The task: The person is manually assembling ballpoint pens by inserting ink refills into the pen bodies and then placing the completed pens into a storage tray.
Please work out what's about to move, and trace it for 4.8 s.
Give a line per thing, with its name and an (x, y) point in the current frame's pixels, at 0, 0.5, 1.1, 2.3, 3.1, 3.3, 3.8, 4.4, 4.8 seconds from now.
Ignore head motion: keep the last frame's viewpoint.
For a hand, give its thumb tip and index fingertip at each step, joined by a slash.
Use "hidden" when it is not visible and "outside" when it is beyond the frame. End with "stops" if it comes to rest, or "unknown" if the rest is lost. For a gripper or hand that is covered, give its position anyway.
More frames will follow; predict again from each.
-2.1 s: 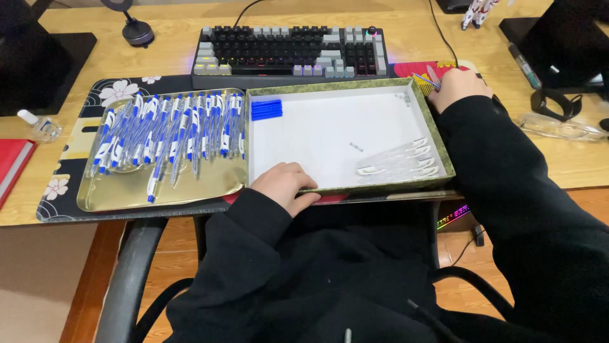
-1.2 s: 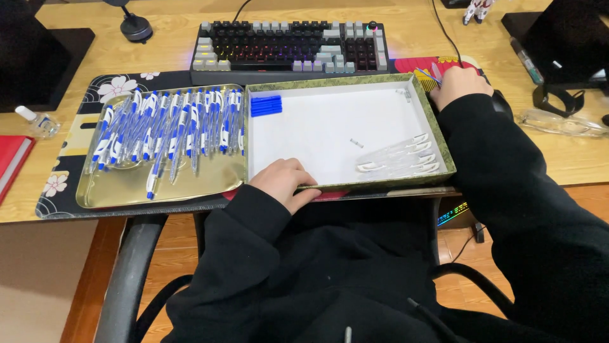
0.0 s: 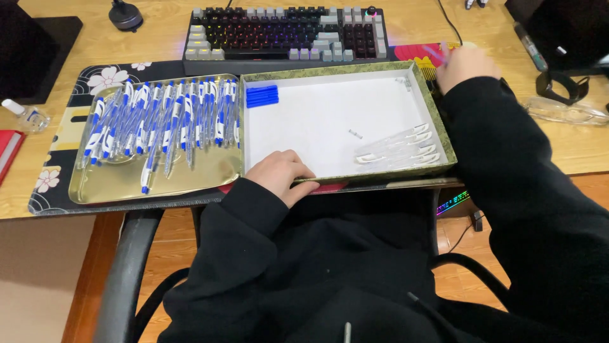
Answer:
thin blue ink refill: (442, 59) (440, 53) (387, 85) (378, 86) (405, 129) (407, 135) (398, 120) (391, 116) (388, 94)
empty clear pen barrel with white clip: (446, 53) (446, 48) (390, 77) (374, 81) (390, 146) stops
left hand: (318, 184)/(313, 184) (317, 184)/(312, 184) (314, 184)/(312, 182) (315, 184)/(311, 182) (315, 185)/(310, 182) (312, 184)/(308, 182) (307, 183)/(300, 174) (193, 136)/(174, 124) (187, 142)/(177, 140)
right hand: (439, 61)/(455, 70) (441, 63)/(459, 59) (387, 97)/(394, 92) (367, 89)/(372, 82) (383, 147)/(385, 140) (393, 163)/(398, 154) (381, 136)/(387, 136) (381, 119)/(382, 120) (376, 92)/(376, 98)

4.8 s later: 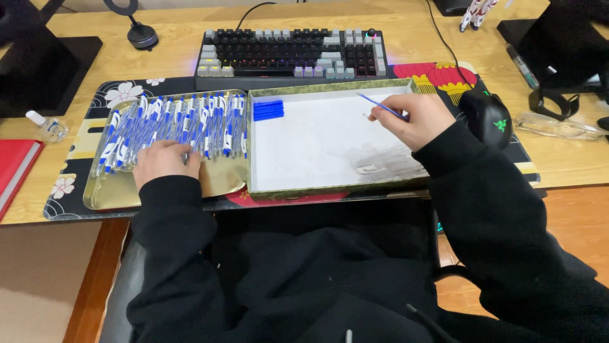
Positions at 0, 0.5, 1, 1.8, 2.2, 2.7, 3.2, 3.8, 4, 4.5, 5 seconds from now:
thin blue ink refill: (386, 109) (399, 86) (417, 87) (374, 105) (358, 143) (370, 123) (371, 121) (384, 124) (401, 106) (351, 87) (281, 121)
clear ballpoint pen with white clip: (193, 141) (218, 95) (355, 134) (313, 149) (314, 149) (321, 151) (326, 155) (335, 168) (341, 175) (340, 191) (338, 189)
blue plastic pen plunger: hidden (232, 47) (392, 101) (293, 108) (282, 111) (300, 118) (308, 119) (340, 132) (353, 125) (318, 112) (282, 138)
left hand: (196, 152)/(187, 151) (209, 118)/(205, 112) (331, 155)/(335, 138) (311, 137)/(308, 127) (302, 129)/(302, 123) (322, 142)/(314, 124) (327, 146)/(318, 128) (347, 162)/(339, 146) (348, 164)/(347, 151) (352, 174)/(355, 166) (351, 175)/(356, 167)
right hand: (375, 106)/(375, 112) (386, 92)/(377, 107) (378, 97)/(368, 106) (357, 108)/(343, 111) (331, 140)/(319, 134) (344, 121)/(331, 129) (355, 118)/(338, 132) (339, 133)/(334, 130) (358, 118)/(347, 116) (331, 114)/(327, 104) (289, 137)/(287, 136)

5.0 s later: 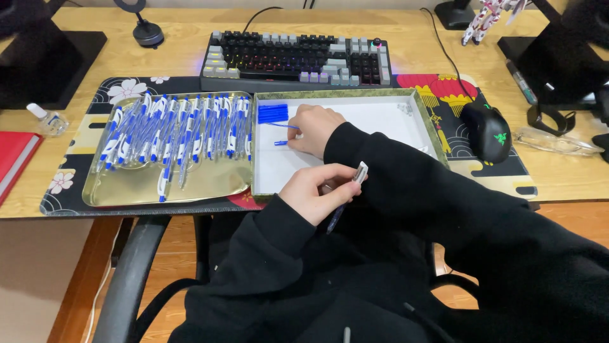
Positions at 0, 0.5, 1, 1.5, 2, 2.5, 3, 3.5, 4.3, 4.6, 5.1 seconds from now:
thin blue ink refill: (285, 126) (277, 124) (275, 122) (273, 119) (274, 117) (275, 122) (275, 132) (277, 138) (275, 137) (275, 136) (294, 103)
clear ballpoint pen with white clip: (346, 197) (346, 198) (344, 199) (345, 200) (344, 200) (343, 199) (343, 200) (343, 200) (344, 200) (343, 200) (309, 161)
blue plastic pen plunger: (286, 143) (276, 135) (270, 129) (269, 122) stops
left hand: (356, 183)/(361, 176) (355, 183)/(360, 177) (356, 186)/(361, 179) (355, 186)/(360, 180) (355, 185)/(361, 179) (353, 184)/(359, 179) (354, 185)/(360, 179) (354, 184)/(360, 180) (353, 185)/(359, 180) (354, 185)/(360, 179) (302, 146)/(294, 109)
right hand: (293, 142)/(291, 141) (282, 134)/(283, 133) (276, 127)/(276, 127) (273, 124)/(267, 110) (270, 121)/(266, 106) (273, 124)/(266, 110) (273, 125)/(265, 107) (283, 135)/(266, 111) (275, 130)/(269, 107) (272, 127)/(268, 104) (277, 97)/(279, 102)

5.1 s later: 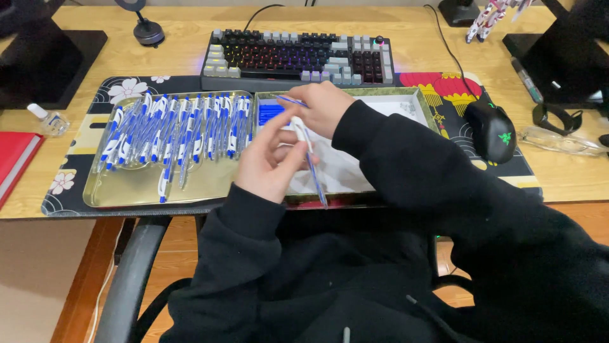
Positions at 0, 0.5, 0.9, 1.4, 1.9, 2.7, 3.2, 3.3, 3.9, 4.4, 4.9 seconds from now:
thin blue ink refill: (296, 102) (355, 70) (370, 36) (376, 46) (389, 63) (401, 90) (402, 91) (408, 81) (390, 136) (404, 133) (411, 131)
clear ballpoint pen with white clip: (311, 162) (302, 101) (319, 60) (351, 60) (389, 60) (409, 88) (408, 85) (413, 73) (398, 149) (392, 152) (395, 154)
thin blue ink refill: hidden (300, 105) (306, 98) (308, 95) (315, 168) (327, 189) (322, 192) stops
left hand: (304, 146)/(296, 109) (259, 124)/(260, 114) (289, 136)/(294, 134) (286, 135)/(290, 134) (290, 168)/(287, 169) (336, 191)/(319, 194) (322, 184)/(295, 202) (320, 184)/(298, 200) (323, 194)/(307, 196) stops
right hand: (279, 96)/(281, 101) (316, 93)/(311, 89) (319, 45)/(318, 53) (328, 57)/(315, 67) (377, 73)/(385, 81) (406, 99)/(419, 99) (404, 98)/(421, 100) (401, 82)/(417, 88) (386, 153)/(386, 147) (400, 151)/(397, 147) (409, 147)/(408, 147)

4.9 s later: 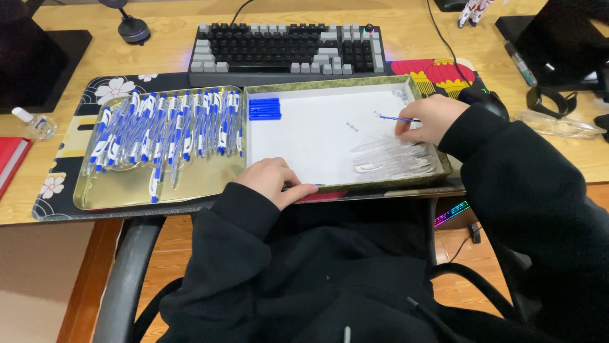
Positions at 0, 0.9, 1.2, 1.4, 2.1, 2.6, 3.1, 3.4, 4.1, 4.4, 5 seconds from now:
thin blue ink refill: (403, 119) (407, 115) (397, 115) (396, 114) (395, 112) (420, 76) (408, 92) (387, 120) (379, 134) (382, 142) (366, 145)
clear ballpoint pen with white clip: (158, 168) (158, 168) (159, 164) (160, 162) (162, 157) (153, 149) (291, 127) (318, 140) (317, 140) (320, 144) (318, 148)
blue plastic pen plunger: (154, 199) (154, 199) hidden hidden hidden hidden hidden (269, 148) (269, 122) (272, 119) (275, 121)
left hand: (315, 187)/(298, 191) (249, 134)/(244, 120) (193, 145)/(172, 131) (198, 150)/(183, 141) (171, 151)/(166, 148) (159, 156)/(151, 144) (285, 131)/(276, 111) (314, 142)/(304, 114) (310, 137)/(305, 124) stops
right hand: (402, 136)/(401, 136) (399, 131)/(400, 126) (388, 125)/(389, 122) (383, 123)/(386, 120) (377, 116)/(373, 118) (412, 69)/(387, 77) (393, 82)/(372, 89) (368, 119)/(352, 127) (356, 131)/(338, 129) (349, 135)/(330, 137) (338, 139)/(322, 138)

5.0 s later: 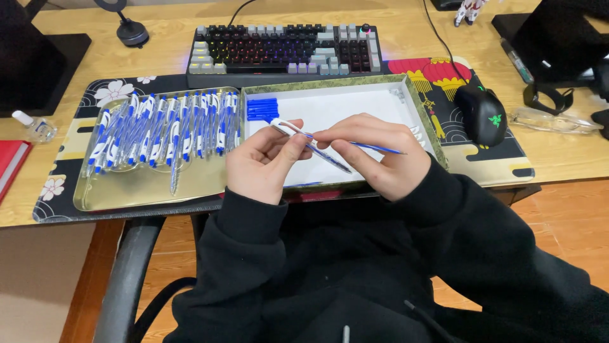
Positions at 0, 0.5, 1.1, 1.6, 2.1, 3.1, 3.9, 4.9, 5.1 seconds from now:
thin blue ink refill: (360, 144) (365, 126) (344, 132) (380, 110) (306, 85) (254, 114) (251, 113) (270, 100) (300, 104)
clear ballpoint pen with white clip: (312, 148) (324, 157) (333, 174) (347, 185) (347, 199) (339, 195) (339, 194) (317, 166) (295, 148)
blue plastic pen plunger: (270, 121) (293, 137) (324, 137) (345, 136) (291, 113) (257, 124) (257, 117) (259, 118) hidden
left hand: (306, 138)/(301, 123) (329, 153)/(320, 139) (340, 167)/(334, 157) (353, 177)/(355, 173) (356, 181)/(356, 181) (348, 178)/(350, 176) (347, 177)/(349, 177) (311, 153)/(315, 135) (276, 133)/(266, 108)
right hand: (331, 138)/(316, 137) (341, 124)/(325, 142) (325, 139)/(316, 141) (352, 117)/(338, 130) (299, 107)/(295, 101) (266, 124)/(267, 123) (263, 118)/(261, 109) (268, 103)/(266, 102) (287, 110)/(286, 124)

